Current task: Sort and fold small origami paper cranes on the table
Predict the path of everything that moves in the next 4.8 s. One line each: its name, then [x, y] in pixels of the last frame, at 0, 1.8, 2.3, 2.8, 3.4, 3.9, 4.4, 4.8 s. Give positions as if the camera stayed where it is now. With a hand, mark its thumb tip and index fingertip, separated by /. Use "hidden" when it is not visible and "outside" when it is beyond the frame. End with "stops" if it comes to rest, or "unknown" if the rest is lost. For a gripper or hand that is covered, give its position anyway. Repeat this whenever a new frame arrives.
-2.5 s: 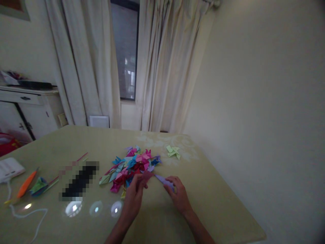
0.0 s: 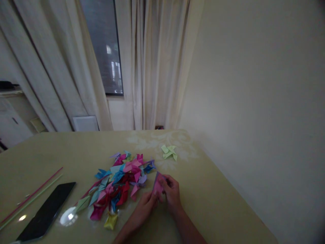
lavender paper airplane: [156, 179] [155, 192] stops
pink paper airplane: hidden [129, 167] [148, 168] [161, 181] [161, 183] [158, 184] [167, 181] [172, 176]
left hand: [158, 190]/[161, 202] [123, 167]/[123, 170] [142, 173]/[143, 172] [154, 195]/[156, 181] [155, 194]/[157, 181] [154, 192]/[156, 187] [159, 195]/[163, 201] [132, 160]/[134, 159]
right hand: [160, 178]/[159, 178] [166, 175]/[163, 181] [161, 178]/[160, 187] [160, 179]/[159, 187] [160, 179]/[158, 189] [160, 184]/[157, 190] [162, 179]/[159, 182] [172, 172]/[167, 175]

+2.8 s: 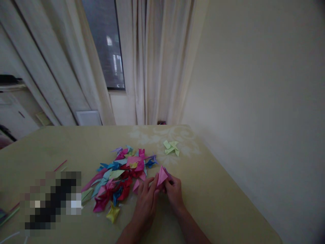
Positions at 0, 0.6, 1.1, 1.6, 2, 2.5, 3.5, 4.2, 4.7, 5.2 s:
pink paper airplane: [162, 176] [162, 178] [159, 179] [168, 177] [173, 171] [173, 171] [171, 173] [166, 177] hidden hidden
pink paper airplane: [134, 161] [134, 161] [134, 161] [134, 161] [133, 159] [133, 157] [159, 175] [163, 184] [161, 180] [189, 170]
left hand: [155, 189]/[157, 176] [156, 189]/[158, 176] [156, 187]/[157, 182] [160, 190]/[164, 196] [133, 155]/[135, 154] [129, 153]/[129, 155] [158, 177]/[159, 174] [156, 185]/[157, 175] [157, 183]/[159, 193] [143, 167]/[145, 170]
right hand: [162, 175]/[160, 182] [161, 174]/[159, 184] [161, 179]/[158, 185] [163, 174]/[160, 178] [173, 168]/[169, 170] [172, 168]/[167, 170] [168, 171]/[165, 178] [161, 178]/[158, 184] [167, 185]/[153, 179] [188, 164]/[181, 168]

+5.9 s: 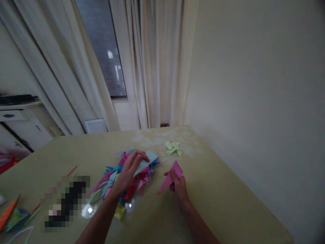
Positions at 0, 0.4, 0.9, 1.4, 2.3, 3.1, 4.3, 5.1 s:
pink paper airplane: [172, 176] [170, 176] [176, 171] hidden hidden hidden hidden [174, 228]
light blue paper airplane: [147, 160] [161, 169] [171, 174] [169, 178] [187, 222] [182, 213] [180, 218] [180, 218]
left hand: [143, 157]/[145, 158] [159, 175]/[162, 167] [162, 184]/[170, 171] [162, 189]/[166, 181] [159, 232]/[163, 242] [129, 196]/[128, 193] [166, 217]/[170, 210] [172, 185]/[171, 186]
right hand: [171, 168]/[165, 175] [167, 171]/[162, 179] [165, 174]/[164, 177] unknown

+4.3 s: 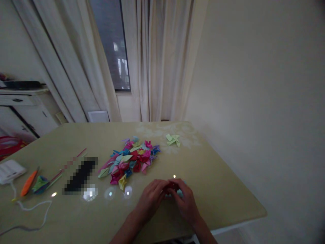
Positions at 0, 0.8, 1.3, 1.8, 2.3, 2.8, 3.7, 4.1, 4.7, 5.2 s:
red origami star: hidden [176, 163] [177, 167] [178, 165] [179, 168] [180, 172] stops
red origami star: hidden hidden hidden hidden hidden hidden [148, 166] [160, 170] [169, 184] [169, 184]
left hand: [165, 189]/[169, 184] [171, 168]/[170, 169] [163, 164]/[164, 168] [162, 170]/[165, 168] [143, 163]/[143, 158] [163, 175]/[163, 166] [143, 164]/[144, 164] [156, 160]/[158, 162] [156, 155]/[158, 156] [142, 163]/[144, 162]
right hand: [170, 189]/[169, 182] [180, 163]/[178, 165] [180, 166]/[178, 167] [174, 169]/[174, 165] [168, 172]/[167, 171] [172, 170]/[172, 170] [171, 160]/[171, 161] [164, 164]/[163, 157] [188, 165]/[186, 165] [181, 167]/[180, 168]

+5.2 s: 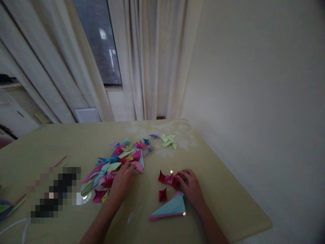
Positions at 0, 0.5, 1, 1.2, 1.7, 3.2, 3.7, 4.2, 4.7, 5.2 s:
light blue origami star: hidden [153, 181] [156, 189] stops
blue origami star: [147, 142] [147, 142] [150, 137] [151, 136] [191, 174] [172, 175] stops
yellow origami star: hidden [129, 158] [129, 158] [129, 158] [130, 158] [156, 180] stops
lavender paper crane: [150, 150] [150, 150] [150, 150] [150, 150] [150, 150] [150, 150] [152, 145] [176, 157] [170, 161] [173, 163]
left hand: [133, 172]/[136, 169] [149, 182]/[152, 184] [149, 187]/[158, 181] [145, 183]/[154, 177] [126, 156]/[128, 157] [140, 154]/[141, 148] [138, 155]/[140, 156] [160, 158]/[159, 155] [161, 161]/[161, 160] [159, 161]/[161, 157]
right hand: [177, 174]/[176, 174] [175, 165]/[174, 162] unknown

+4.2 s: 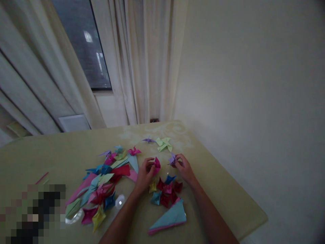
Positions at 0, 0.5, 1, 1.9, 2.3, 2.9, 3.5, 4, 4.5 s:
lavender paper crane: [173, 160] [167, 165] [170, 167] [171, 165] [171, 166] [171, 165] [175, 162] stops
magenta paper crane: [156, 165] [159, 163] [158, 164] [162, 163] [167, 169] stops
magenta paper crane: [134, 151] [134, 151] [134, 151] [134, 151] [134, 151] [149, 154] [161, 163] stops
small light green origami piece: [121, 156] [121, 156] [121, 156] [121, 156] [121, 156] [121, 156] [121, 155] [163, 177] [190, 179]
left hand: [156, 163]/[154, 160] [157, 167]/[157, 165] [155, 166]/[157, 162] [156, 168]/[158, 159] [148, 163]/[152, 157] [147, 155]/[149, 156] [119, 158]/[122, 156] [161, 180]/[162, 176] [108, 194]/[109, 189]
right hand: [173, 160]/[175, 162] [172, 166]/[170, 165] [172, 166]/[168, 160] [173, 164]/[168, 158] [174, 162]/[171, 155] [174, 163]/[172, 162] [179, 159]/[177, 156] [164, 175]/[160, 171] [194, 180]/[193, 180]

